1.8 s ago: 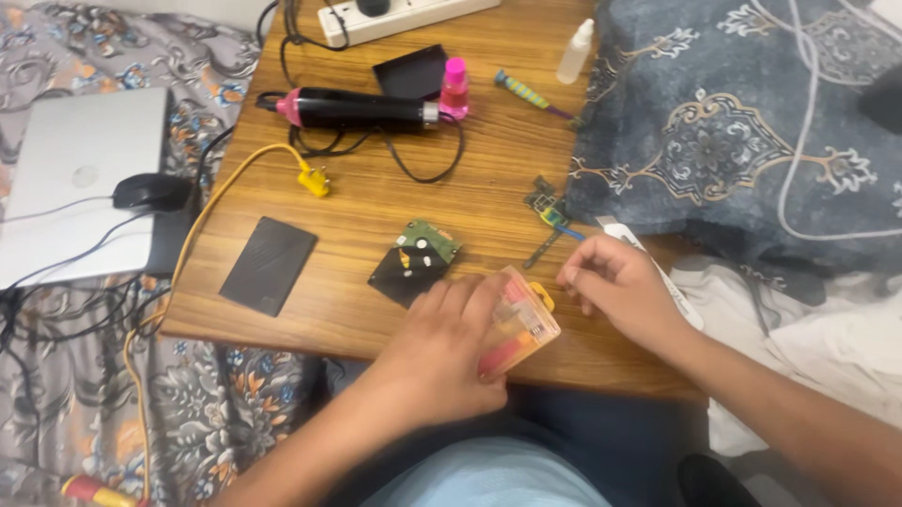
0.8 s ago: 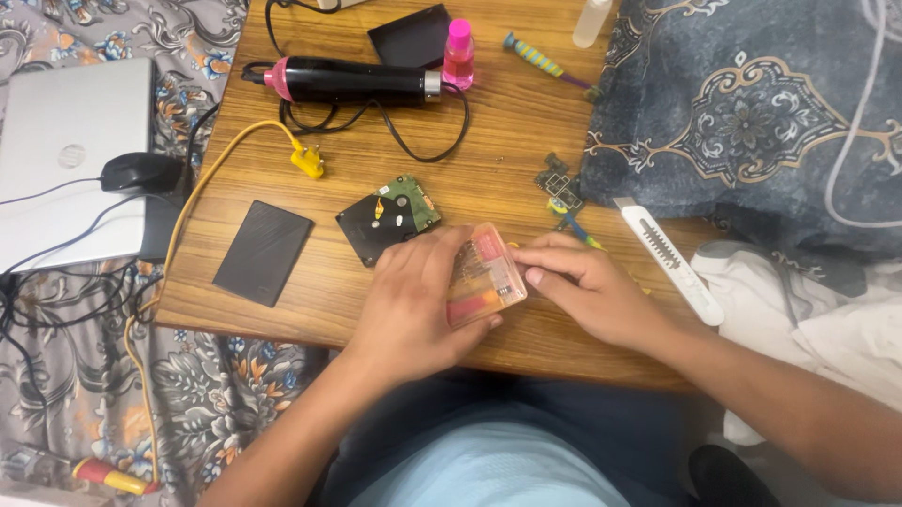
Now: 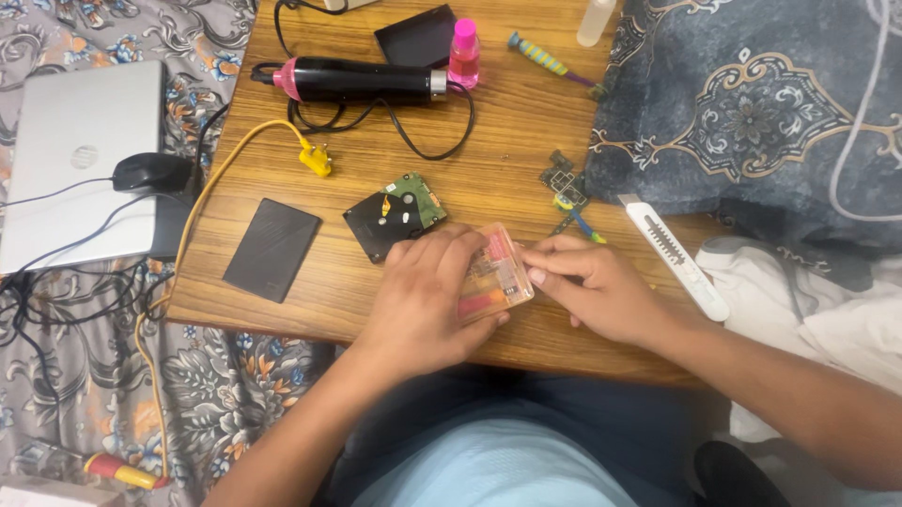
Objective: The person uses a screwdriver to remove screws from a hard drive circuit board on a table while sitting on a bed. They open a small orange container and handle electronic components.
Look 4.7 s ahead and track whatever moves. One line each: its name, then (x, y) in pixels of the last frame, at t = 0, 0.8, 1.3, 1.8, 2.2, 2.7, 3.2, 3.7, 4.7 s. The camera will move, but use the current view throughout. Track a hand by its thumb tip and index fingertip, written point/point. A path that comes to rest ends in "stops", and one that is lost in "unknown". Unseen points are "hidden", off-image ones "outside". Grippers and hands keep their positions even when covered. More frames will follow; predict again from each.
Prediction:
orange plastic case with clear lid: (489, 273) (471, 280) (462, 282) (466, 282) (490, 288) (505, 293) (511, 293) (574, 43) outside
red and orange screwdriver: (479, 301) (458, 315) (455, 317) (461, 323) (605, 291) (673, 303) (591, 254) (666, 204) (654, 316)
left hand: (498, 318)/(481, 233) (480, 331)/(445, 225) (475, 336)/(439, 228) (477, 337)/(442, 227) (497, 339)/(468, 227) (496, 348)/(499, 222) (501, 344)/(502, 219) (535, 96)/outside (557, 30)/outside
right hand: (533, 276)/(510, 255) (497, 331)/(481, 313) (488, 338)/(494, 316) (496, 337)/(490, 321) (638, 298)/(619, 293) (700, 297)/(675, 330) (576, 272)/(591, 266) (669, 212)/(623, 220) (663, 325)/(637, 352)

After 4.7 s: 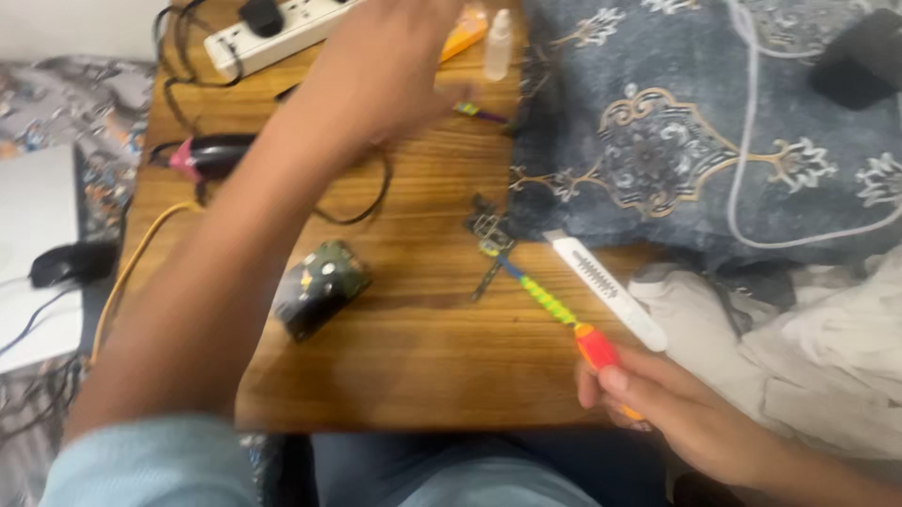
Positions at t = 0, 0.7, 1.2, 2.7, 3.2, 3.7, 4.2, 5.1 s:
red and orange screwdriver: (606, 366) (434, 311) (464, 266) (467, 227) (479, 216) (476, 216) (509, 179) (474, 218)
hard drive with green circuit board: (320, 287) (333, 293) (362, 337) (369, 357) stops
small metal screwdriver bit: hidden hidden (449, 311) (448, 301) (438, 280) (432, 268) (463, 201) (429, 253)
left hand: (463, 92)/(450, 16) (341, 334)/(261, 251) (392, 362)/(354, 300) (446, 313)/(433, 301) (440, 295)/(429, 285) (432, 278)/(423, 266) (431, 236)/(420, 235) (388, 272)/(385, 263)
right hand: (614, 377)/(596, 406) (429, 339)/(452, 350) (464, 248)/(456, 288) (473, 222)/(449, 249) (480, 220)/(455, 232) (456, 238)/(456, 202) (512, 176)/(512, 145) (477, 218)/(473, 189)

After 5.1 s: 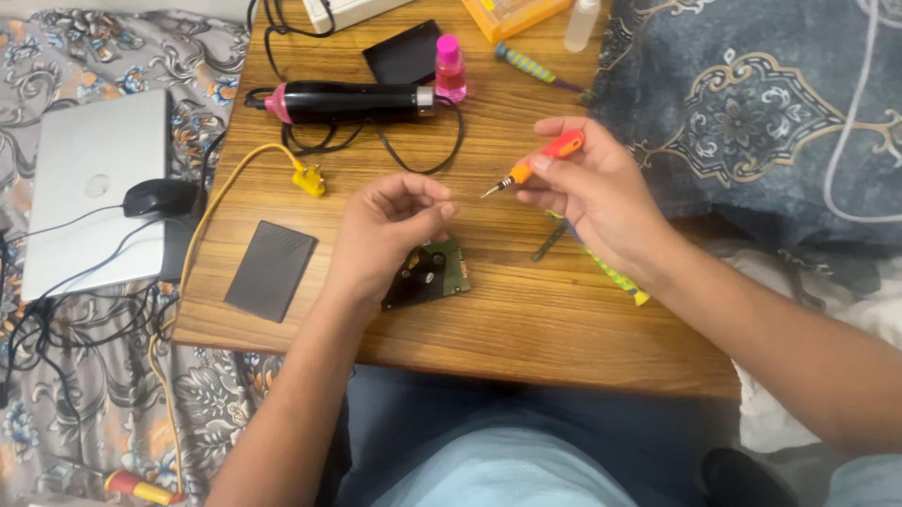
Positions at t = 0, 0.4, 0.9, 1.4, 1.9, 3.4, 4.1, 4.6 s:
red and orange screwdriver: (537, 161) (514, 165) (517, 166) (520, 165) (524, 164) (459, 191) (474, 175) (479, 178)
small metal screwdriver bit: (489, 193) (464, 198) (466, 200) (466, 200) (466, 200) hidden (459, 226) (463, 227)
right hand: (542, 159)/(539, 131) (520, 163)/(517, 133) (523, 167)/(517, 136) (525, 167)/(522, 133) (521, 173)/(528, 130) (452, 214)/(445, 172) (461, 194)/(460, 152) (467, 197)/(466, 156)

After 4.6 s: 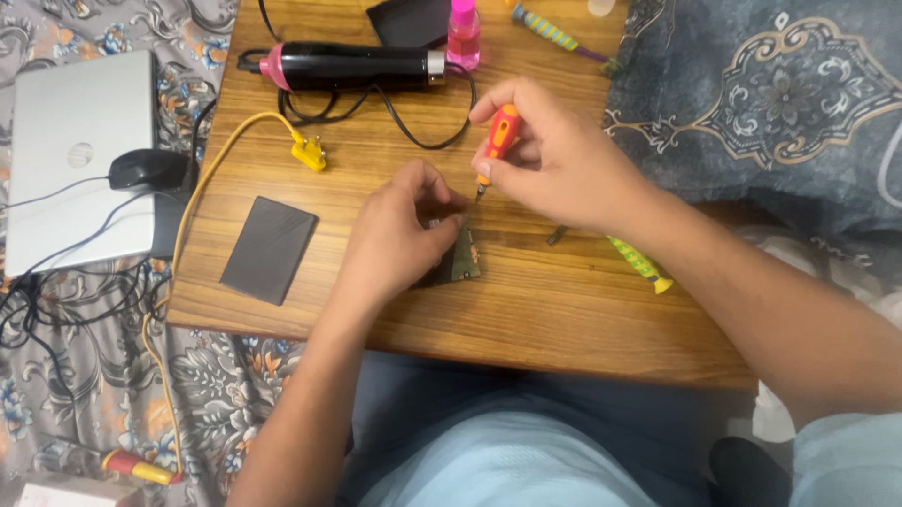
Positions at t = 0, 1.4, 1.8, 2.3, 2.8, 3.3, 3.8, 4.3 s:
red and orange screwdriver: (496, 146) (477, 166) (475, 169) (474, 173) (472, 177) stops
small metal screwdriver bit: (476, 201) (461, 209) (460, 213) hidden hidden hidden hidden hidden
left hand: (456, 218)/(439, 195) (457, 235)/(437, 159) (457, 235)/(440, 160) stops
right hand: (483, 168)/(483, 122) (467, 194)/(453, 132) (466, 198)/(452, 135) (465, 202)/(446, 140) (464, 204)/(442, 145) (462, 209)/(435, 150) stops

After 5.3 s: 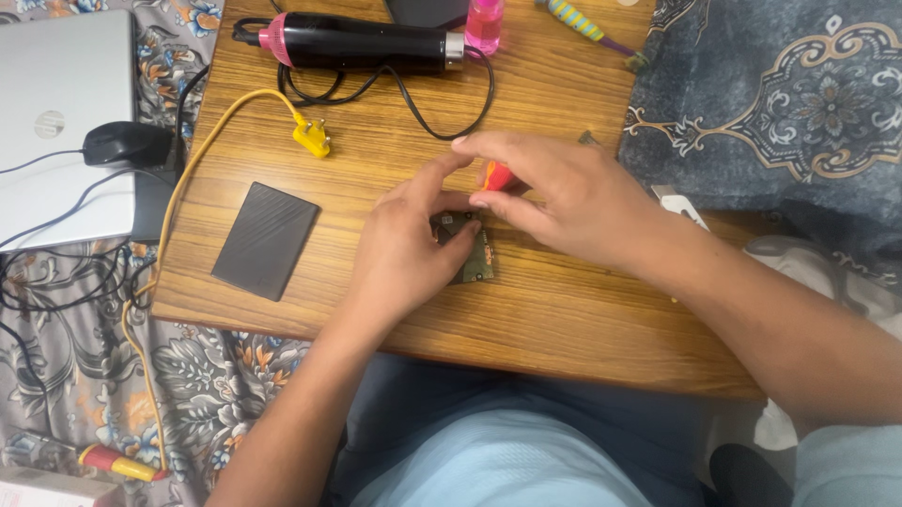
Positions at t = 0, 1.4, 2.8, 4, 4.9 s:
right hand: (482, 208)/(460, 146) (475, 214)/(443, 140) (484, 207)/(452, 138) (482, 209)/(448, 150) (490, 187)/(460, 132)

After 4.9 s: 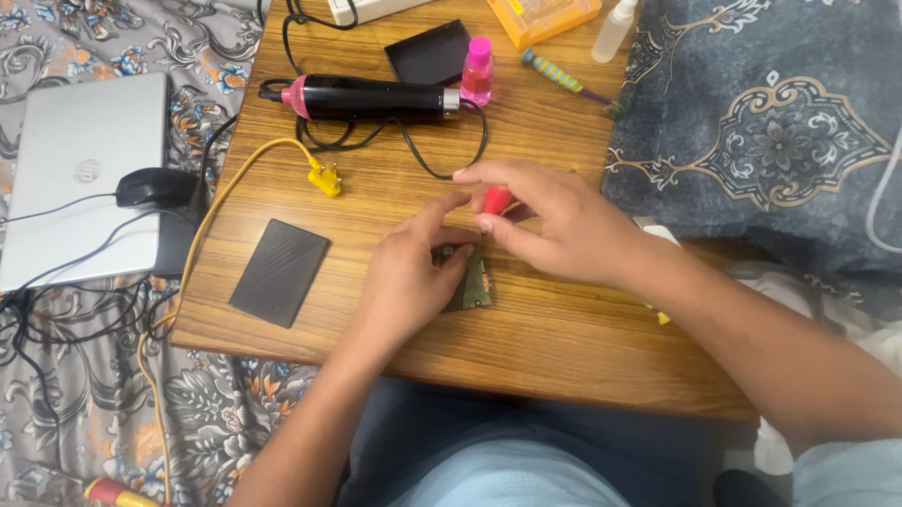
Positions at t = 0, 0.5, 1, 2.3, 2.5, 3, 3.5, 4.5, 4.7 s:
red and orange screwdriver: (495, 204) (500, 199) (508, 184) (530, 210) (521, 206) (518, 202) (534, 192) (649, 363) (640, 361)
small metal screwdriver bit: hidden (485, 236) (491, 227) hidden hidden hidden hidden (546, 351) (537, 351)
left hand: (467, 249)/(465, 193) (467, 249)/(465, 195) (474, 250)/(474, 240) (475, 236)/(473, 222) (469, 241)/(474, 221) (480, 237)/(483, 214) (474, 229)/(472, 218) (512, 349)/(497, 339) (514, 351)/(495, 341)
right hand: (484, 223)/(458, 177) (490, 220)/(466, 169) (493, 204)/(480, 152) (499, 219)/(492, 225) (495, 222)/(493, 227) (498, 216)/(495, 226) (499, 202)/(496, 215) (712, 377)/(677, 342) (684, 373)/(666, 344)

